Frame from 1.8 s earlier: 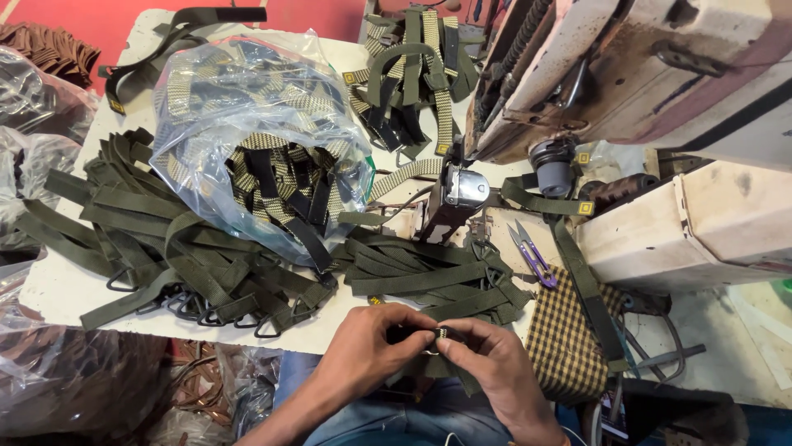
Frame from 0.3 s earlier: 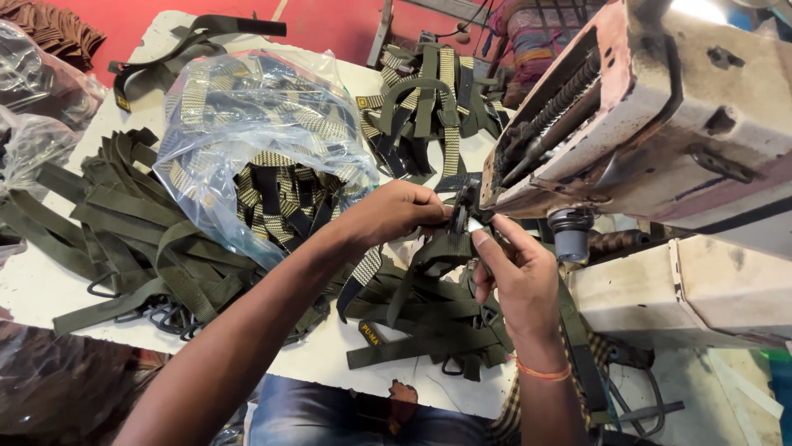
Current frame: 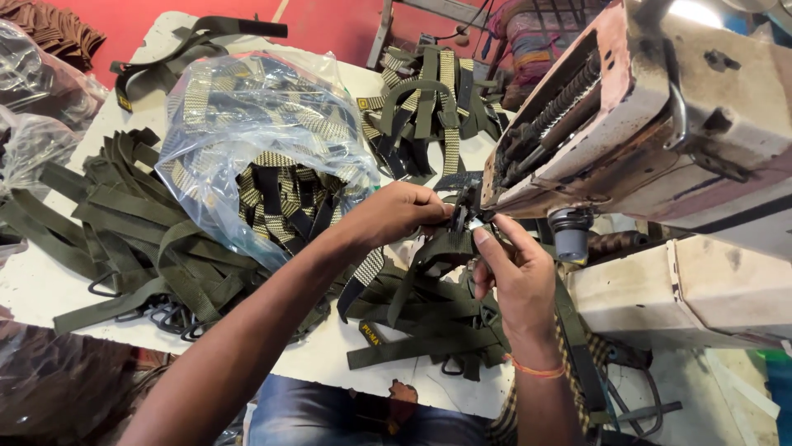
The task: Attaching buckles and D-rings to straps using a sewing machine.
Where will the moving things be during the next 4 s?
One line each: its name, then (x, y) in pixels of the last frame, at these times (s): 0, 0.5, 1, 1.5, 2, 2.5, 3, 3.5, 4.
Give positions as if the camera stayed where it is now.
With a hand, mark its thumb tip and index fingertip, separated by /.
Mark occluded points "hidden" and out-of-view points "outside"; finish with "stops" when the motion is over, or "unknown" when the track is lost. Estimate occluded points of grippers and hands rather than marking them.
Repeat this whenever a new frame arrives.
purple thread snips: hidden (522, 301) (522, 299) (485, 339) (426, 262) (421, 279) (519, 335) hidden hidden
olive and checkered strap with black patch: (436, 251) (441, 262) (436, 265) (454, 278) (454, 278) (454, 278) (454, 278) (493, 252) (491, 250)
olive and checkered strap with black patch: (452, 182) (452, 182) (452, 182) (421, 186) (409, 214) (381, 175) hidden hidden hidden
left hand: (445, 215)/(447, 226) (441, 265)/(446, 229) (442, 254)/(446, 227) (443, 198)/(435, 181) (417, 210)/(409, 195) (394, 166)/(382, 162) (461, 176)/(460, 151) (449, 240)/(449, 221) (450, 239)/(448, 219)
right hand: (483, 237)/(491, 214) (521, 319)/(533, 304) (523, 317)/(534, 309) (494, 364)/(476, 356) (442, 258)/(415, 268) (437, 280)/(407, 286) (514, 344)/(524, 346) (503, 278)/(501, 250) (508, 270)/(497, 229)

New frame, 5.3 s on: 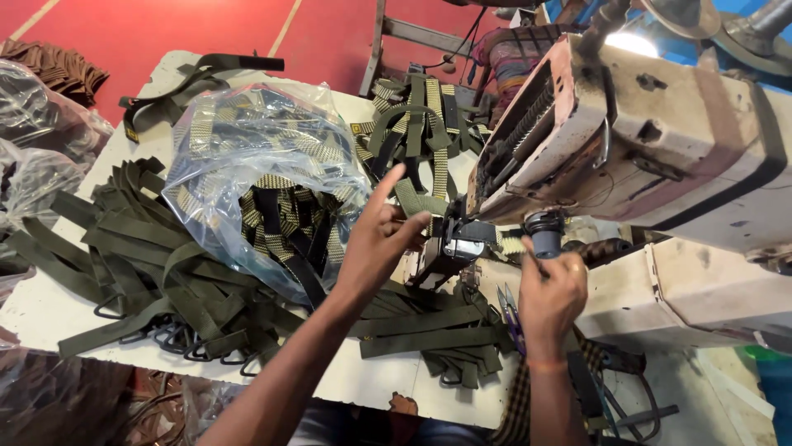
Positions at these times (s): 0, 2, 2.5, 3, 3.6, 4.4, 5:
olive and checkered strap with black patch: (476, 233) (445, 221) (436, 231) (414, 245) (401, 263) (413, 264) (439, 246)
left hand: (424, 214)/(393, 170) (434, 240)/(439, 225) (429, 246)/(429, 221) (399, 275)/(397, 252) (381, 301)/(382, 275) (398, 292)/(395, 286) (440, 229)/(445, 210)
right hand: (528, 258)/(531, 251) (660, 332)/(656, 310) unknown

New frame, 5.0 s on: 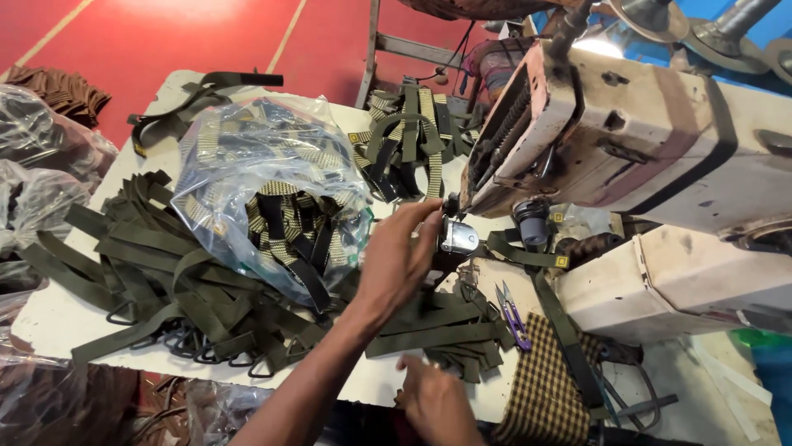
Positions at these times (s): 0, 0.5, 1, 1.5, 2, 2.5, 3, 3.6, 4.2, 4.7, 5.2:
purple thread snips: (512, 317) (512, 317) (512, 317) (512, 317) (509, 325) (507, 333) (515, 337) (513, 335) (511, 335) (511, 331) (512, 326)
olive and checkered strap with black patch: (438, 242) (392, 240) (392, 240) (392, 240) (392, 240) (392, 240) (392, 240) (392, 240) (392, 240) (392, 240) (398, 247)
left hand: (439, 218)/(443, 202) (440, 210)/(450, 198) (395, 399)/(419, 380) (382, 344)/(396, 328) (380, 341)/(391, 327) (384, 320)/(392, 312) (434, 249)/(437, 239) (425, 239)/(428, 225) (430, 240)/(432, 220) (432, 238)/(438, 226) (414, 212)/(391, 179)
right hand: (409, 392)/(402, 368) (429, 409)/(415, 405) outside (511, 315)/(525, 297) (429, 377)/(435, 342) (499, 339)/(514, 328) (504, 335)/(521, 328) (504, 334)/(522, 332) (501, 340)/(524, 325) (456, 228)/(458, 223) (528, 276)/(525, 276)

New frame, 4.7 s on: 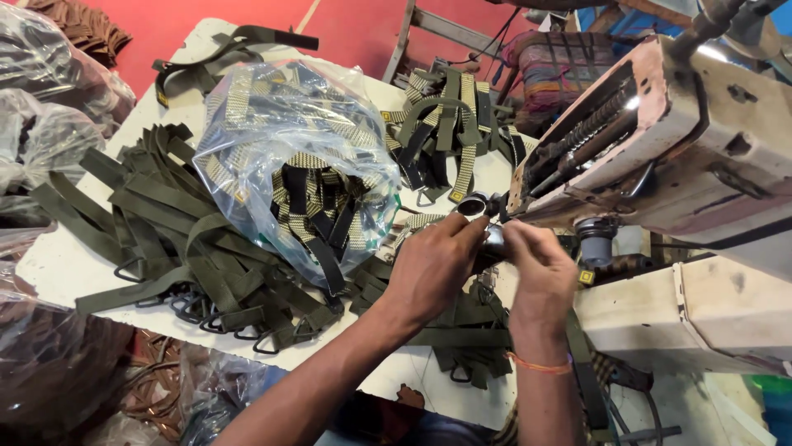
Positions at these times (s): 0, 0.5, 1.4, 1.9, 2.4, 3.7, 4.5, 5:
olive and checkered strap with black patch: (416, 223) (423, 232) (439, 251) (470, 235) (474, 233) (461, 244) (480, 243) (483, 248)
left hand: (479, 235)/(487, 222) (465, 205)/(443, 165) (439, 267)/(444, 265) (474, 235)/(475, 223) (476, 231)/(482, 217) (476, 242)/(478, 213) (495, 260)/(498, 215) (486, 249)/(495, 224)
right hand: (503, 227)/(505, 221) (573, 287)/(568, 286) (468, 302)/(464, 297) (529, 263)/(531, 252) (511, 238)/(512, 236) (537, 338)/(537, 331) unknown

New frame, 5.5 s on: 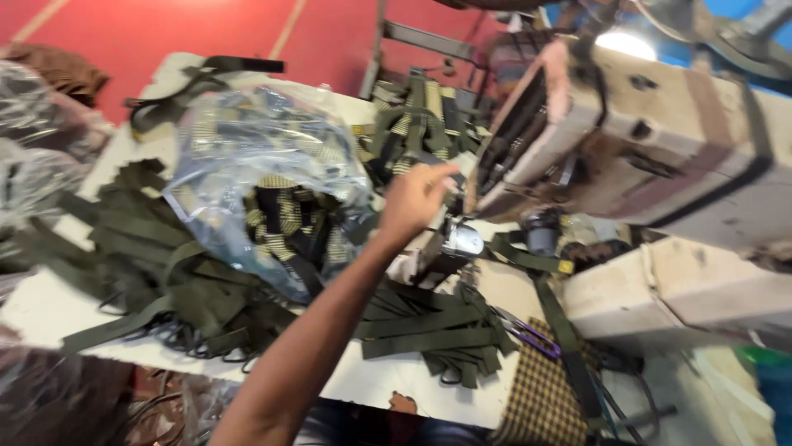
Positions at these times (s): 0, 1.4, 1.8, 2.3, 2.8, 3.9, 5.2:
olive and checkered strap with black patch: (427, 186) (386, 216) stops
olive and checkered strap with black patch: (303, 273) (311, 305) (331, 301) (326, 298) (359, 368) (424, 403) (426, 371)
left hand: (446, 187)/(459, 173) (287, 250)/(295, 239) (284, 249)/(293, 228) (286, 235)/(282, 239) (276, 229)/(273, 228) (409, 398)/(410, 405) (417, 363)/(424, 347)
right hand: (742, 341)/(736, 341) (363, 380)/(355, 376) (393, 380)/(382, 372) (388, 380)/(375, 369) (416, 428)/(406, 410) (439, 414)/(439, 396) (448, 383)/(445, 350)

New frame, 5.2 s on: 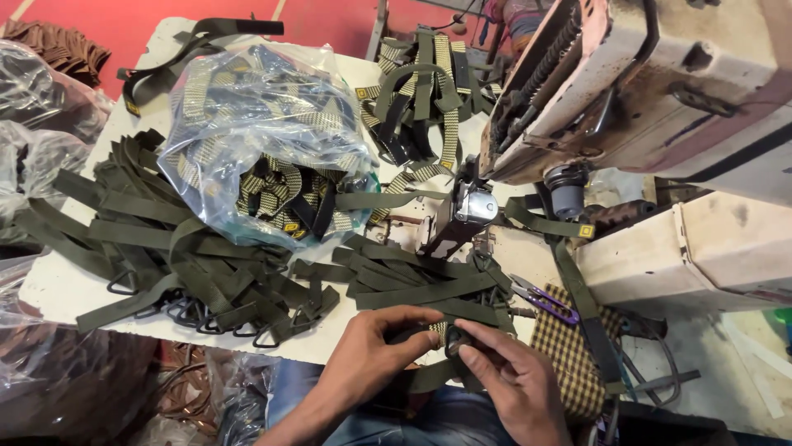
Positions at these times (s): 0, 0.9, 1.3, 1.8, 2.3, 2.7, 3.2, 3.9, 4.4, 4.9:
olive and checkered strap with black patch: (442, 347) (438, 359) (439, 366) (443, 369) (446, 376) (440, 374) (444, 370) (444, 356) (442, 354) (437, 267)
left hand: (432, 340)/(438, 323) (437, 354)/(435, 339) (441, 367)/(437, 345) (440, 367)/(439, 344) (435, 368)/(442, 359) (435, 370)/(435, 372) (435, 359)/(444, 348) (434, 353)/(440, 346) (430, 341)/(429, 339) (445, 247)/(440, 251)
right hand: (466, 358)/(460, 326) (454, 366)/(445, 336) (451, 369)/(434, 343) (451, 360)/(438, 344) (454, 370)/(441, 356) (450, 370)/(446, 355) (456, 369)/(443, 344) (448, 364)/(443, 342) (450, 353)/(444, 330) (467, 260)/(466, 230)

